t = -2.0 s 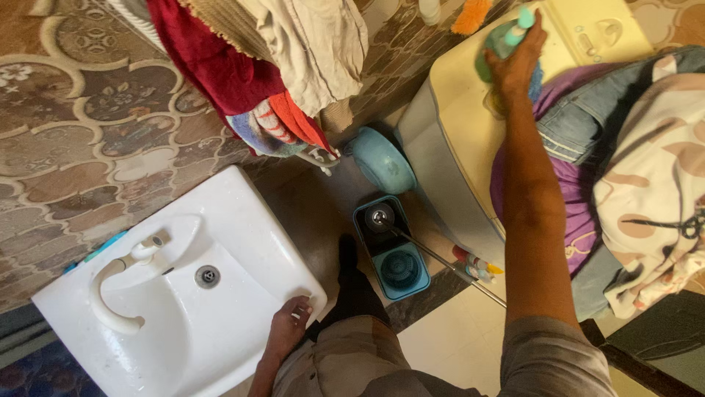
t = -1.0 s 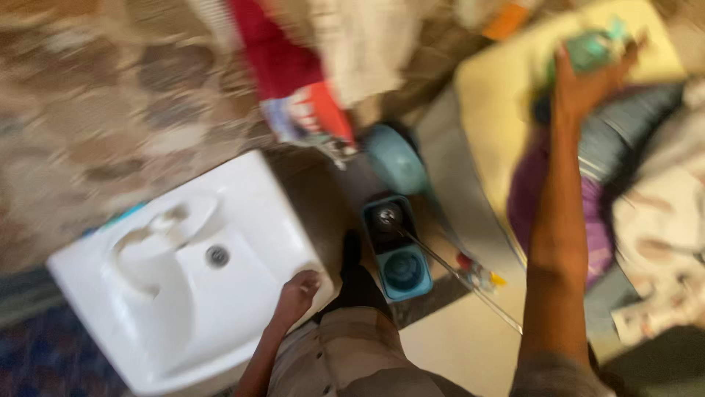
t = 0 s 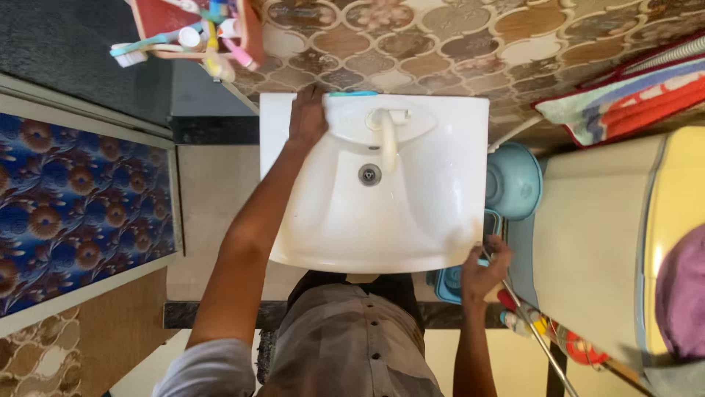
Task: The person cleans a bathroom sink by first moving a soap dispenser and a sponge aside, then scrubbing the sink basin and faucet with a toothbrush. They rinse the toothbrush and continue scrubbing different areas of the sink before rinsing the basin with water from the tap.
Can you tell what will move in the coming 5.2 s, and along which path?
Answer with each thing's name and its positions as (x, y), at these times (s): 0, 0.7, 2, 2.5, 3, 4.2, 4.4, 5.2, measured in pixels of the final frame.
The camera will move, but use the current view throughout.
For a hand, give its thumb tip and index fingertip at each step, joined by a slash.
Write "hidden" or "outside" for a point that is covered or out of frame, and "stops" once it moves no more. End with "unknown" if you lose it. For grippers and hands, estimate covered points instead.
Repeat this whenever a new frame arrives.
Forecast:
teal and white toothbrush: (346, 95) (344, 162) (374, 157) (342, 182) (373, 143) (379, 133) (381, 141) (360, 154)
left hand: (319, 115)/(320, 89) (318, 183)/(322, 174) (273, 218)/(255, 191) (272, 218)/(254, 190) (273, 219)/(253, 191) (289, 177)/(282, 140) stops
right hand: (479, 243)/(493, 237) (377, 229)/(375, 213) (352, 168)/(354, 165) (323, 180)/(325, 190) (349, 152)/(353, 150) (355, 152)/(361, 135) (356, 164)/(363, 139) (349, 168)/(349, 144)

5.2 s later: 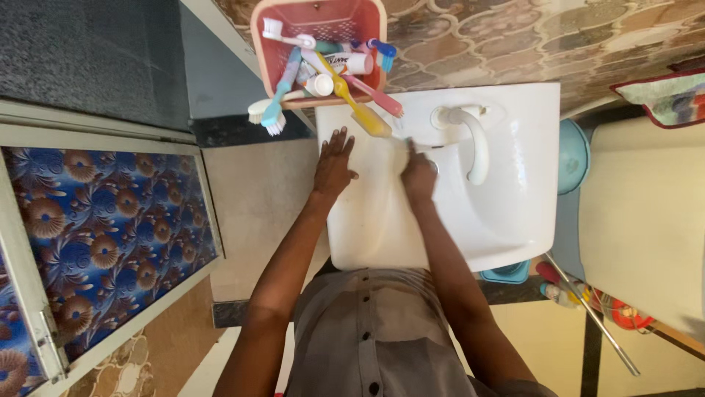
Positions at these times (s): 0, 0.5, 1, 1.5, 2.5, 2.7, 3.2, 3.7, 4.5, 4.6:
teal and white toothbrush: (409, 144) (422, 133) (427, 121) (389, 129) (356, 127) (353, 129) (353, 141) (359, 149) (348, 153) (366, 142)
left hand: (356, 176)/(351, 137) (354, 174)/(352, 134) (353, 174)/(350, 134) (356, 175)/(338, 130) (355, 171)/(326, 132) stops
right hand: (415, 164)/(415, 140) (424, 154)/(426, 128) (423, 143)/(426, 119) (388, 148)/(388, 124) (358, 138)/(355, 125) (354, 136)/(347, 121) (355, 162)/(349, 138) (368, 158)/(369, 154) (360, 163)/(363, 161) (369, 153)/(375, 155)

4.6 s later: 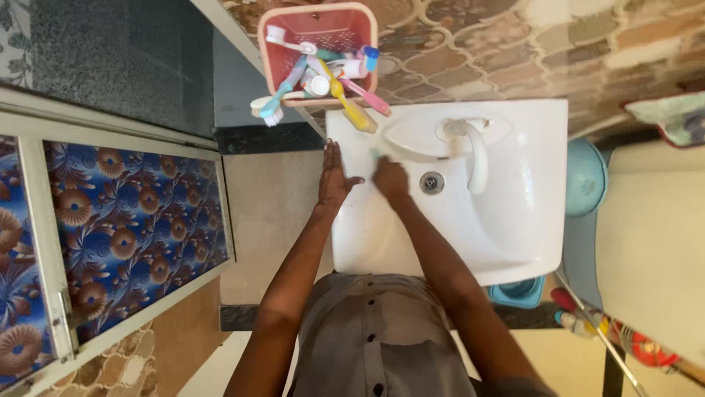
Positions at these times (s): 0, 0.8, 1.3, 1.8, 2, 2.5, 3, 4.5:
teal and white toothbrush: (376, 154) (433, 155) (410, 149) (424, 149) (433, 160) (420, 158) (421, 146) (403, 138)
right hand: (378, 165)/(385, 167) (429, 169)/(425, 172) (410, 160)/(412, 161) (415, 166)/(416, 165) (428, 172)/(428, 175) (419, 164)/(416, 172) (422, 158)/(422, 163) (407, 149)/(406, 135)

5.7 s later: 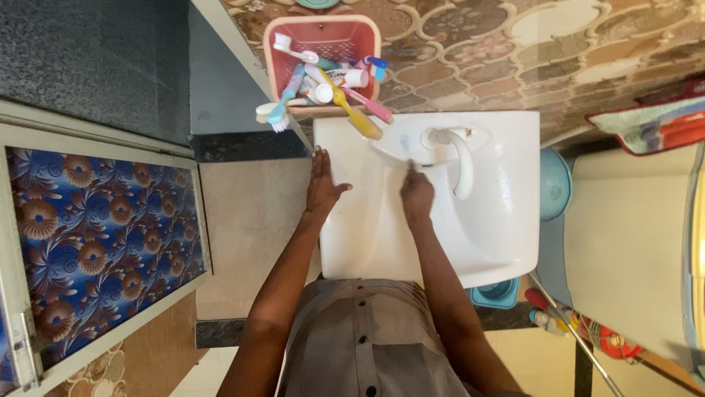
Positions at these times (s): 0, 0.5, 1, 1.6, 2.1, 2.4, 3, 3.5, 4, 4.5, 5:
teal and white toothbrush: (410, 161) (394, 149) (367, 149) (346, 149) (355, 144) (347, 139) (344, 129) (332, 143) (341, 137) (349, 154) (344, 163)
left hand: (351, 187)/(323, 149) (351, 187)/(322, 149) (352, 187)/(324, 150) (352, 187)/(326, 150) (349, 187)/(325, 149) (347, 189)/(320, 151) (330, 198)/(314, 172) (309, 209)/(300, 189) (314, 221)/(304, 201) (331, 201)/(319, 176) (333, 199)/(323, 169)
right hand: (408, 175)/(410, 164) (396, 165)/(397, 153) (374, 161)/(372, 157) (360, 166)/(356, 154) (359, 158)/(357, 148) (353, 153)/(345, 139) (346, 139)/(341, 131) (340, 147)/(335, 144) (346, 152)/(341, 145) (355, 162)/(353, 155) (356, 169)/(353, 162)

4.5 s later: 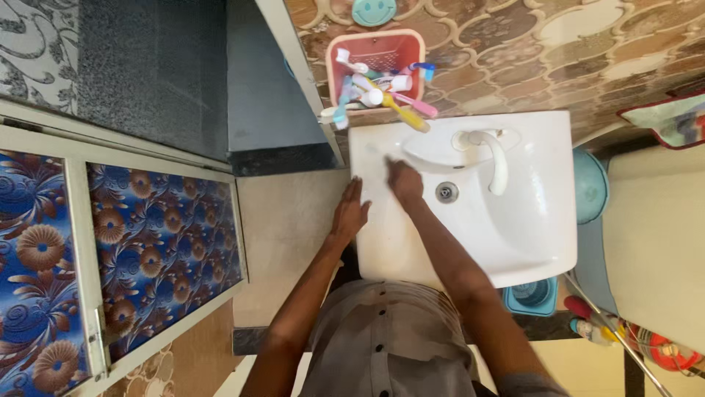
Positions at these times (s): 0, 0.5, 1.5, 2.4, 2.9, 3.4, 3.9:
teal and white toothbrush: (386, 159) (381, 167) (398, 177) (408, 159) (437, 169) (448, 173) (445, 174)
left hand: (370, 203)/(358, 180) (371, 202)/(361, 174) (372, 193)/(361, 158) stops
right hand: (392, 166)/(389, 159) (393, 172)/(389, 166) (400, 179)/(404, 195) (410, 160)/(413, 175) (432, 169)/(431, 181) (439, 174)/(435, 185) (439, 174)/(436, 187)

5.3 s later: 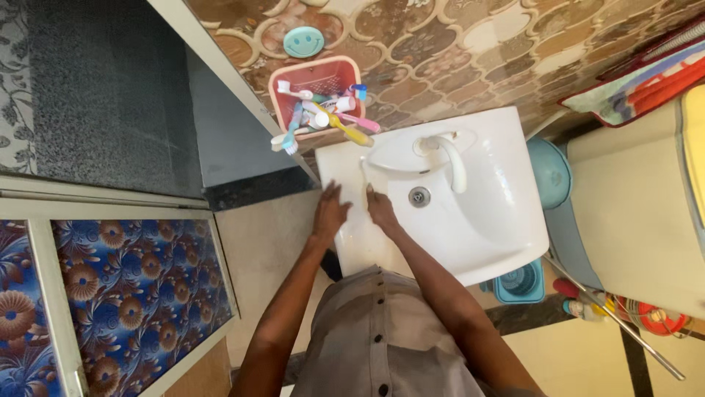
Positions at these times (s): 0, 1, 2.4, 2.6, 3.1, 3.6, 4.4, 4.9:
teal and white toothbrush: (367, 182) (394, 164) (406, 150) (356, 166) (377, 158) (362, 166) (354, 170) (351, 183)
left hand: (349, 203)/(338, 184) (389, 174)/(386, 173) (401, 165)/(399, 166) (357, 179)/(353, 179) (373, 172)/(371, 176) (362, 176)/(360, 181) (354, 182)/(349, 189) (350, 195)/(345, 203)
right hand: (369, 188)/(370, 209) (447, 168)/(449, 160) (447, 156)/(455, 147) (449, 154)/(457, 146) (446, 154)/(455, 147) (443, 153)/(452, 146) stops

